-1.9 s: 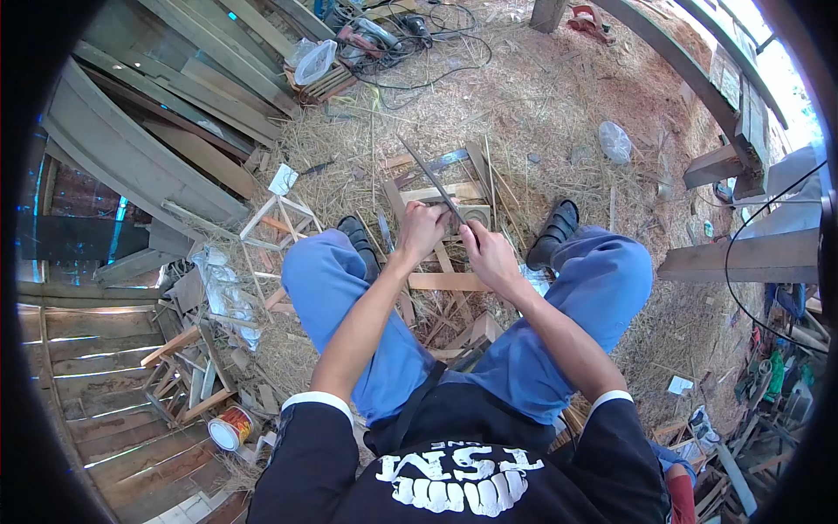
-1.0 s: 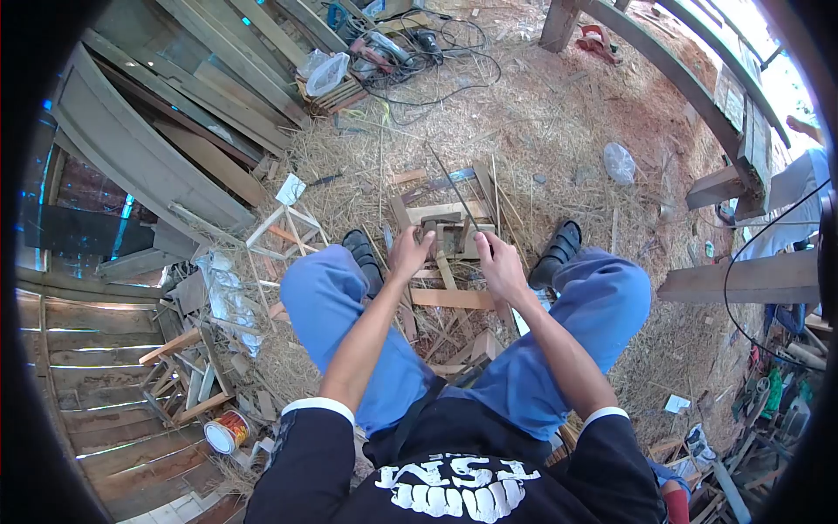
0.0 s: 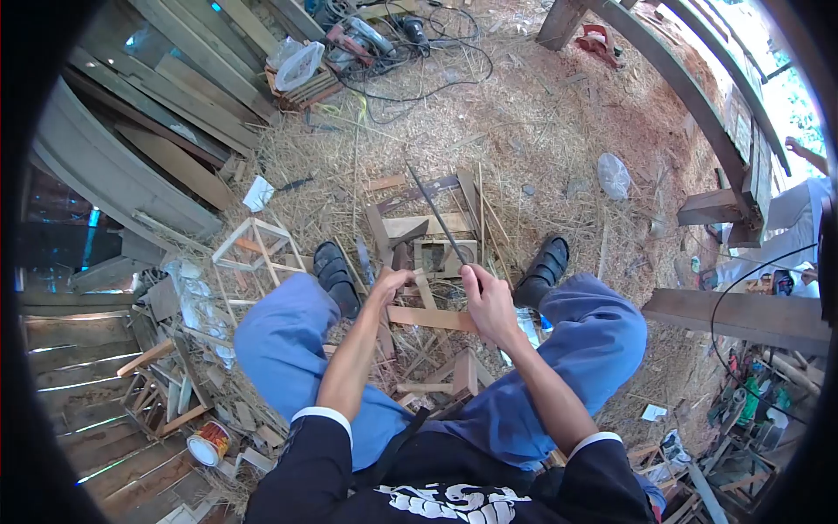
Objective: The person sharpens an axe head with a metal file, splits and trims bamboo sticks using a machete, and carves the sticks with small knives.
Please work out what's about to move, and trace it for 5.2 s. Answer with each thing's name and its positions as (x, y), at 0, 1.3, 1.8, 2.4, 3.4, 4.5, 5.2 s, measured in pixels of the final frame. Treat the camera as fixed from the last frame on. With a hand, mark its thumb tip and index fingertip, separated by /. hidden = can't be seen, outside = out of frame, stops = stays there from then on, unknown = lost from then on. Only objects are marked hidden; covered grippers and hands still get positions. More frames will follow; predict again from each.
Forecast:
machete with black handle: (441, 223) (454, 256) (438, 245) (445, 250) (442, 256) (443, 249) (442, 272)
hatchet with wooden handle: (403, 252) (430, 256) (430, 263) (422, 264) (417, 268) (420, 261) (413, 263)
left hand: (415, 275)/(411, 281) (426, 313)/(409, 300) (412, 309)/(385, 307) (404, 310)/(381, 305) (402, 317)/(386, 313) (410, 301)/(390, 302) (412, 296)/(397, 295)
right hand: (469, 269)/(467, 269) (471, 287)/(472, 282) (465, 288)/(465, 291) (468, 290)/(468, 293) (464, 292)/(463, 296) (465, 282)/(465, 288) (459, 291)/(462, 297)

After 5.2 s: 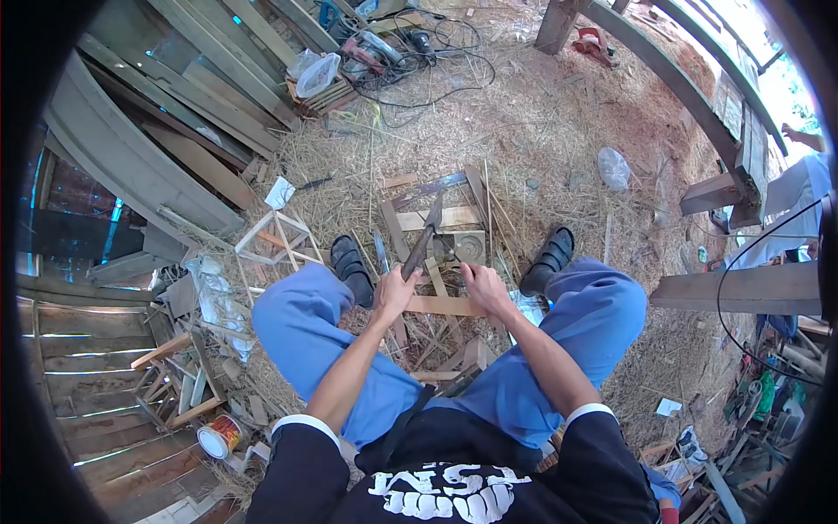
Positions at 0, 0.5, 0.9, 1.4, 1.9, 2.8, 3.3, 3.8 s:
machete with black handle: (449, 249) (487, 206) (484, 200) (446, 191) (426, 236) (420, 209) stops
hatchet with wooden handle: (423, 241) (416, 229) (435, 215) hidden hidden hidden hidden hidden
thin bamboo stick: hidden (485, 221) (479, 209) (461, 192) (484, 220) (473, 169) stops
left hand: (422, 270)/(408, 272) (419, 259)/(411, 268) (446, 235)/(438, 240) (441, 212)/(447, 218) (432, 257)/(435, 282) (428, 242)/(437, 261) (433, 244)/(440, 263) (436, 239)/(443, 258)
right hand: (465, 265)/(469, 274) (495, 232)/(501, 244) (486, 229)/(494, 238) (469, 242)/(483, 223) (476, 286)/(483, 274) (465, 253)/(470, 238) (465, 251)/(475, 238) (464, 244)/(479, 232)

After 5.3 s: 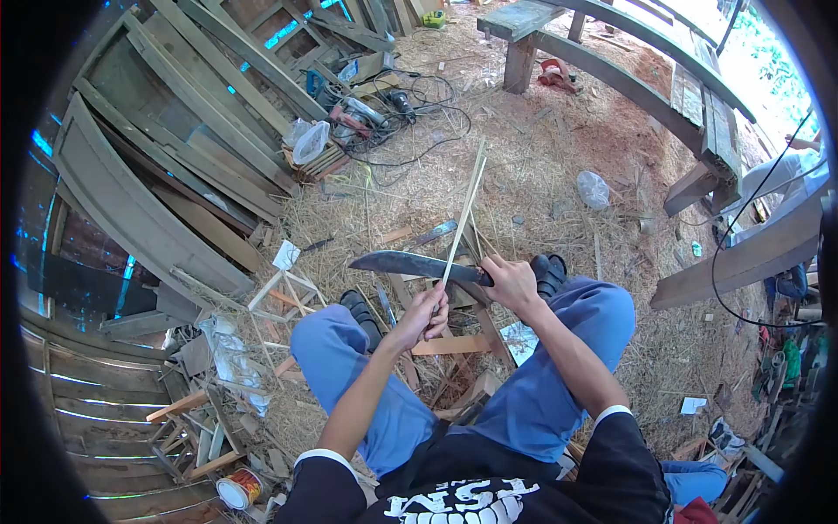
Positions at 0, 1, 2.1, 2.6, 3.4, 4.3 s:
machete with black handle: (426, 267) (503, 209) (515, 208) (494, 234) (501, 246) (435, 232)
thin bamboo stick: (462, 220) (406, 222) (431, 270) (428, 284) (427, 286) (434, 300)
split bamboo strip: hidden (418, 209) (494, 243) hidden hidden (499, 246)
left hand: (439, 281)/(443, 306) (404, 285)/(417, 294) (434, 276)/(436, 298) (430, 278)/(433, 297) (429, 278)/(433, 295) (438, 279)/(446, 293)
right hand: (477, 282)/(488, 270) (492, 255)/(499, 260) (492, 245)/(502, 245) (478, 265)/(486, 267) (486, 274)/(491, 276) (440, 306)/(446, 287)

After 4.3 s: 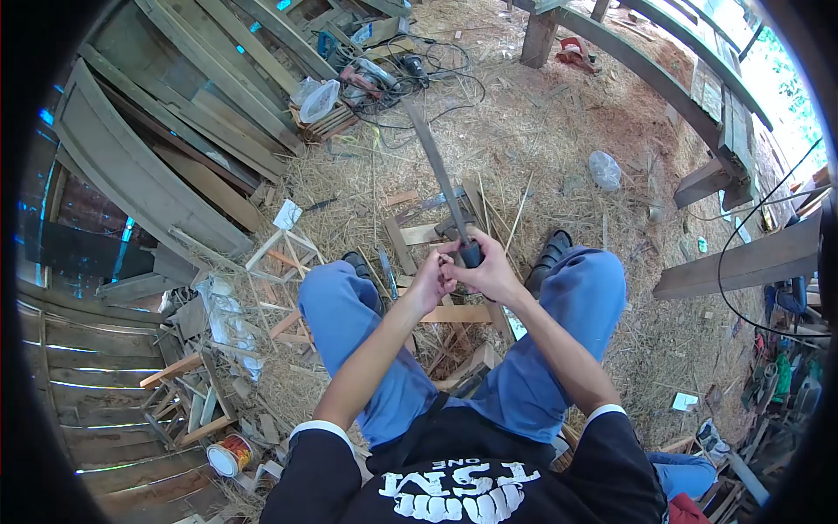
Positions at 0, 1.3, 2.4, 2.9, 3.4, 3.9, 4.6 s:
machete with black handle: (448, 190) (475, 183) (472, 203) (453, 222) (445, 225) (440, 228) (434, 229)
thin bamboo stick: (441, 262) (452, 250) (449, 246) hidden hidden hidden hidden
left hand: (445, 242)/(453, 256) (463, 258)/(462, 245) (455, 248)/(449, 241) (456, 252)/(452, 244) (453, 249)/(450, 245) (450, 248)/(450, 240) (443, 248)/(447, 240)
right hand: (448, 268)/(455, 248) (462, 244)/(475, 236) (472, 249)/(478, 246) (470, 248)/(465, 265) (468, 249)/(461, 271) (462, 255)/(457, 271) (454, 262)/(458, 265)

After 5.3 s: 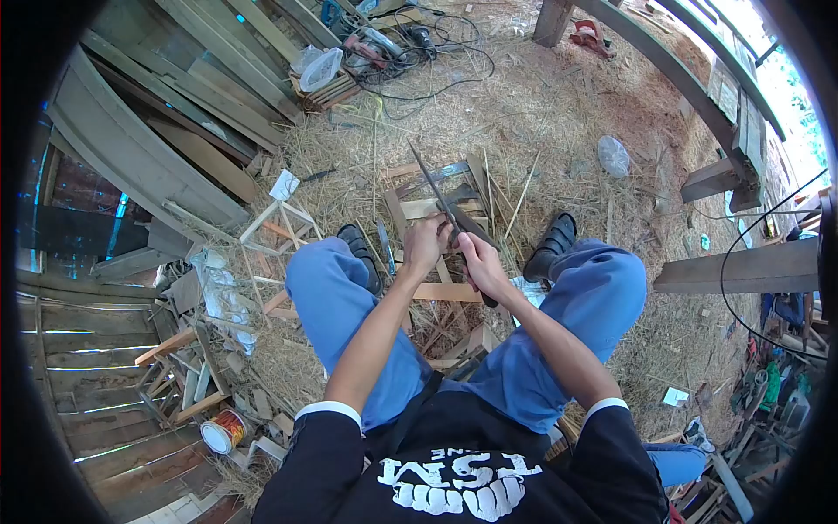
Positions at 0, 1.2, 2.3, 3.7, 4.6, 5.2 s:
hatchet with wooden handle: (469, 221) (469, 221) (469, 221) (451, 195) (471, 181) (463, 192)
left hand: (449, 226)/(451, 219) (452, 239)/(459, 243) (446, 232)/(464, 249) (433, 221)/(450, 240) (447, 236)/(457, 255) (443, 226)/(458, 249)
right hand: (464, 235)/(456, 248) (464, 229)/(454, 239) (466, 222)/(466, 225) (462, 235)/(470, 236) (502, 202)/(507, 199) (488, 219)/(501, 210)

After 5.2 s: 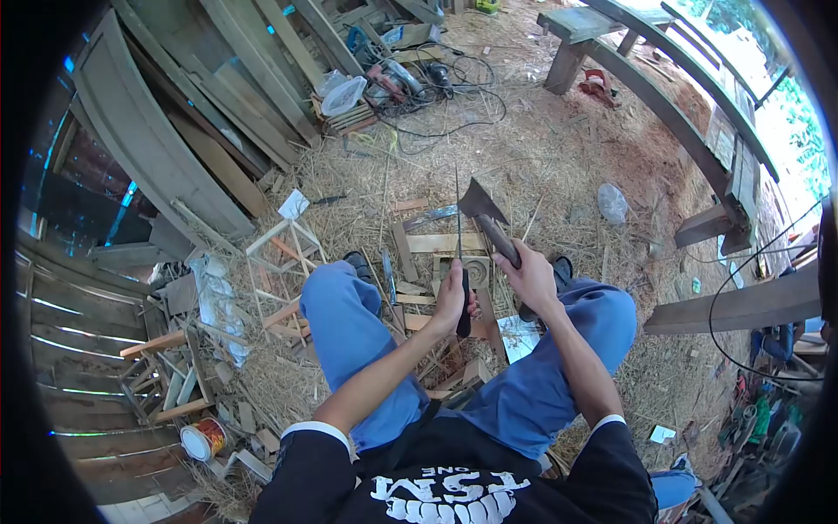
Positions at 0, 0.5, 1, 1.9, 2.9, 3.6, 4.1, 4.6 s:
machete with black handle: (460, 238) (458, 242) (457, 238) (459, 250) (454, 252) (443, 260) (438, 262) (436, 269)
hatchet with wooden handle: (492, 229) (490, 240) (492, 235) (480, 242) (478, 255) (466, 244) (463, 236) (463, 256)
left hand: (454, 260)/(465, 283) (451, 257)/(464, 281) (450, 259)/(460, 285) (452, 262)/(459, 285) (445, 282)/(435, 283) (445, 273)/(433, 278) (439, 272)/(429, 283) (440, 275)/(431, 286)
right hand: (497, 257)/(509, 249) (498, 266)/(507, 257) (493, 262)/(502, 242) (488, 268)/(500, 260) (485, 282)/(495, 282) (473, 270)/(481, 272) (469, 263)/(478, 258) (475, 285)/(483, 283)

